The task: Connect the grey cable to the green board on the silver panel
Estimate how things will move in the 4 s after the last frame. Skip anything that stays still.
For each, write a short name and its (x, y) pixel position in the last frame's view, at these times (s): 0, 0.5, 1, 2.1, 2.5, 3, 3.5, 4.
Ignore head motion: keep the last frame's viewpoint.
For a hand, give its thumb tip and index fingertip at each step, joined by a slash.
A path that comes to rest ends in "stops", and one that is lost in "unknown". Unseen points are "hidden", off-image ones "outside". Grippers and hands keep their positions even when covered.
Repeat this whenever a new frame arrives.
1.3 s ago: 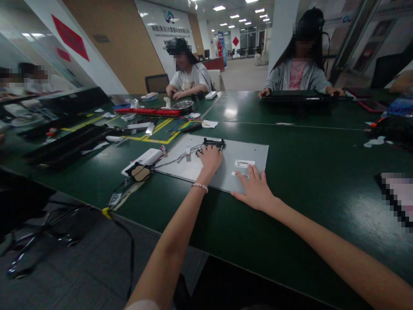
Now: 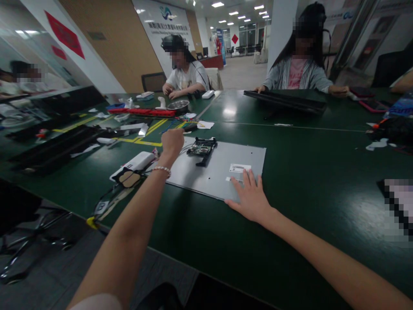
silver display panel: (211, 166) (211, 166) (211, 166) (212, 172) (221, 178) (234, 180) (244, 183) (255, 186)
green circuit board in black bracket: (202, 149) (202, 149) (202, 149) (204, 152) (211, 155) (218, 157) (226, 159) (237, 161)
grey cable: (183, 151) (183, 151) (183, 151) (176, 158) (181, 161) (188, 166) (194, 171) (205, 172)
left hand: (182, 133)/(183, 133) (206, 137)/(209, 136) (207, 138)/(211, 130) (171, 156)/(169, 151) (171, 153)/(171, 154) (183, 155)/(181, 158) (191, 155)/(185, 160) (201, 156)/(194, 161)

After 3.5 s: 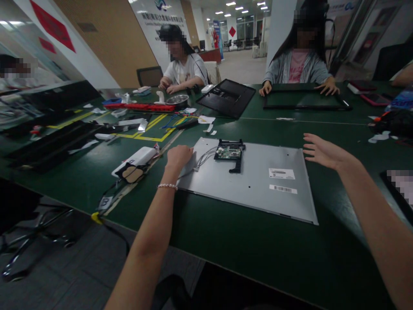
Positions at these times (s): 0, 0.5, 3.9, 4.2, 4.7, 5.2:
silver display panel: (247, 176) (258, 179) (289, 184) stops
green circuit board in black bracket: (229, 152) (240, 155) (267, 160) stops
grey cable: (199, 164) (211, 164) (239, 171) (240, 176) stops
left hand: (193, 149)/(187, 154) (204, 150)/(196, 155) (223, 158)/(218, 165) stops
right hand: (304, 138)/(304, 135) (318, 139)/(317, 136) unknown

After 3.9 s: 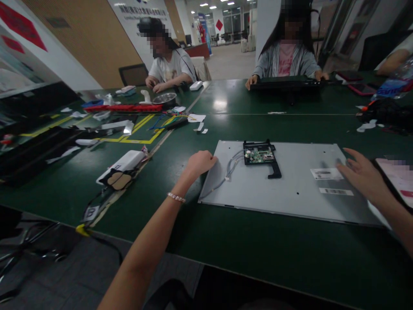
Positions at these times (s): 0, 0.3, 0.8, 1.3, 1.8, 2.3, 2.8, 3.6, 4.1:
green circuit board in black bracket: (260, 156) (261, 155) (261, 155) (260, 155) (266, 158) (278, 167) stops
grey cable: (228, 172) (236, 184) stops
left hand: (215, 158)/(211, 165) (217, 158)/(211, 166) (217, 158)/(211, 165) (217, 158)/(211, 165) (216, 158)/(212, 164) (228, 154)/(226, 150) (270, 184)/(275, 144) (266, 184)/(273, 146) (265, 183)/(273, 146)

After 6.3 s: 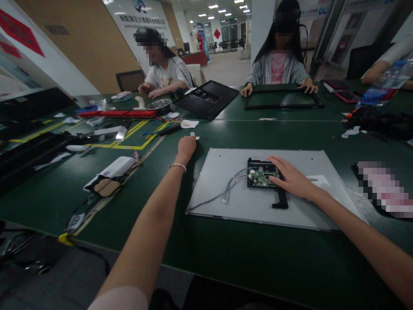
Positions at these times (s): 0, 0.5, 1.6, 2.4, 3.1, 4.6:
long white tape strip: (192, 134) hidden hidden (218, 161) (218, 161) (232, 185)
short white tape piece: (197, 138) (199, 138) hidden hidden (255, 160) (255, 160)
left hand: (195, 140)/(194, 142) (195, 139)/(195, 141) (230, 160)/(232, 163) (252, 160)/(253, 162) (226, 147)/(232, 143) (227, 176)/(227, 176)
right hand: (271, 178)/(266, 157) (271, 178)/(265, 157) (271, 178)/(267, 156) (271, 178)/(267, 155) (271, 179)/(267, 157) (256, 194)/(245, 175)

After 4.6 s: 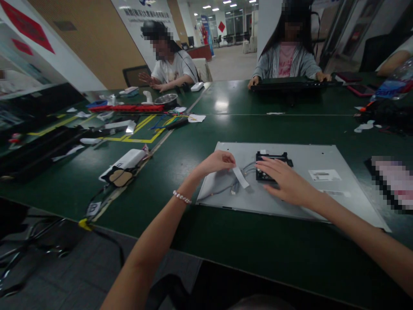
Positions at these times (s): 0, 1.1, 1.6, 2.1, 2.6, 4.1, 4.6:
left hand: (236, 168)/(235, 167) (232, 170)/(237, 168) (240, 178)/(239, 175) stops
right hand: (265, 185)/(254, 167) (250, 189)/(244, 191) (250, 190)/(242, 188) (250, 192)/(242, 191) (250, 195)/(247, 194) (248, 195)/(240, 188) (249, 195)/(244, 193)

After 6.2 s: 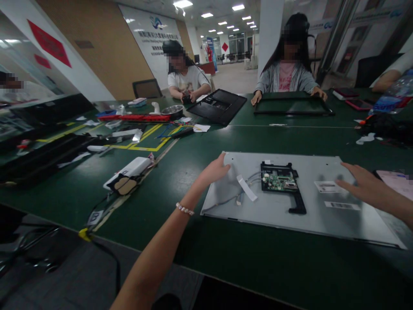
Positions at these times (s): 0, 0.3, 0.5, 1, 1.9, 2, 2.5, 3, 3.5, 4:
silver display panel: (289, 195) (289, 196) (289, 195) (267, 191) (250, 190) (248, 189) (232, 183) (219, 178) stops
green circuit board in black bracket: (279, 181) (279, 181) (278, 180) (257, 176) (243, 173) (240, 173) (226, 169) (213, 166) stops
grey cable: (238, 194) (237, 194) (237, 194) (218, 188) (205, 183) (203, 183) (188, 181) (167, 180) stops
long white tape strip: (247, 188) (246, 189) (246, 188) (226, 182) (212, 181) (210, 180) (197, 177) hidden hidden hidden
short white tape piece: (267, 162) (267, 162) (266, 162) (250, 160) (237, 157) (236, 156) (223, 154) (211, 152) stops
left hand: (230, 165)/(229, 154) (226, 162)/(221, 152) (225, 161)/(220, 150) (215, 157)/(210, 147) (206, 158)/(198, 148) (205, 157)/(196, 148) (198, 156)/(189, 147) (198, 157)/(190, 149) (199, 158)/(192, 150) (200, 160)/(194, 152)
right hand: (339, 178)/(342, 167) (335, 184)/(337, 171) (334, 186)/(334, 172) (327, 184)/(327, 170) (305, 199)/(301, 179) (302, 199)/(298, 180) (278, 205)/(271, 187) (258, 198)/(253, 182) stops

